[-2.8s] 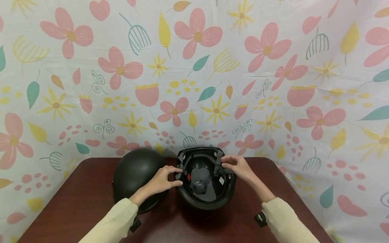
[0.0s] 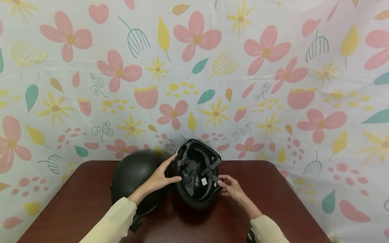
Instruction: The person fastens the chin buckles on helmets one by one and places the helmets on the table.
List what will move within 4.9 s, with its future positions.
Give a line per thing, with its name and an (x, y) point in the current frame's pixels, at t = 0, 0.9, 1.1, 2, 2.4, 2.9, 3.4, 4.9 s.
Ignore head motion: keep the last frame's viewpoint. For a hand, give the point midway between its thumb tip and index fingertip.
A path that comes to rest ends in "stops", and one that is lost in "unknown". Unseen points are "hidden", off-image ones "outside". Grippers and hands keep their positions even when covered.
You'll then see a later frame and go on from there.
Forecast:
black helmet: (197, 175) (196, 174) (196, 174) (193, 174) (193, 173) (193, 172) (192, 171) (190, 168)
right hand: (224, 180) (221, 181) (221, 181) (222, 181) (218, 185) (212, 193) (206, 194) (194, 187)

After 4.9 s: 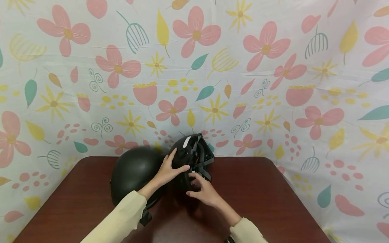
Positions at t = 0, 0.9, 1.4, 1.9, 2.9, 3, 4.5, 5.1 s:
left hand: (188, 156) (191, 156) (194, 158) (194, 158) stops

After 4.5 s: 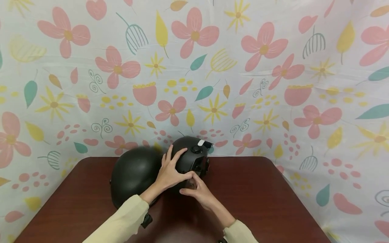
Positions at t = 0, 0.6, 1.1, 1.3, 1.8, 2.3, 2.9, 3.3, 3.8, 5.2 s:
left hand: (196, 160) (195, 160) (192, 160) (193, 160) (193, 160) (193, 161) (193, 161) (193, 161) (193, 162) (181, 157)
right hand: (187, 184) (188, 180) (186, 182) (186, 182) (190, 181) (205, 167) (209, 148) (204, 147) (204, 148) (216, 153)

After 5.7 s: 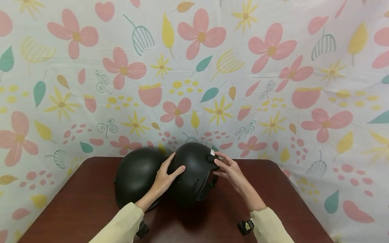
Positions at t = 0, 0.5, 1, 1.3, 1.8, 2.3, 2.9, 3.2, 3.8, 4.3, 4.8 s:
black helmet: (192, 174) (195, 175) (195, 174) (194, 173) (193, 172) (195, 174) (197, 174) (200, 175) (204, 176) (204, 177) (204, 179)
left hand: (185, 159) (187, 161) (191, 162) (189, 161) (188, 161) (186, 162) (189, 162) (191, 164) (191, 167) (190, 169) (193, 171)
right hand: (222, 156) (214, 152) (217, 153) (217, 154) (220, 154) (223, 157) (225, 156) (222, 155) (227, 157) (228, 160) (228, 164)

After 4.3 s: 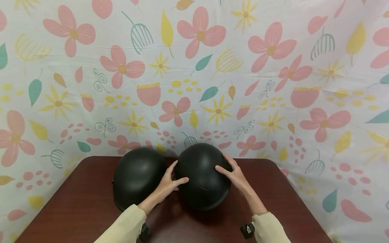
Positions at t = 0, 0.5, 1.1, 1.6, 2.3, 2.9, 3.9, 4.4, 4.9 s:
black helmet: (141, 179) (141, 179) (141, 179) (141, 179) (141, 180) (140, 179) (138, 180) (139, 181) (130, 172)
left hand: (189, 168) (193, 171) (200, 177) (190, 172) (148, 158) (132, 164) (128, 169) (127, 168) (129, 154)
right hand: (227, 159) (227, 163) (230, 168) (229, 161) (204, 152) (182, 154) (162, 166) stops

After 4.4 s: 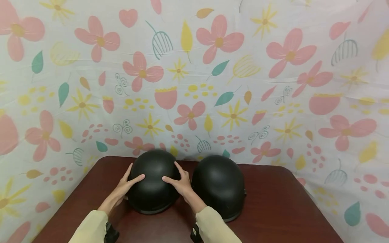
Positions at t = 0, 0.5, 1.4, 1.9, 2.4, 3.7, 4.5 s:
black helmet: (154, 182) (146, 173) (149, 169) (150, 168) (153, 169) stops
left hand: (143, 169) (145, 155) (155, 152) (143, 154) (142, 158) (146, 161) (154, 171)
right hand: (176, 169) (177, 169) (167, 147) (171, 148) (179, 154) (166, 152) (172, 165)

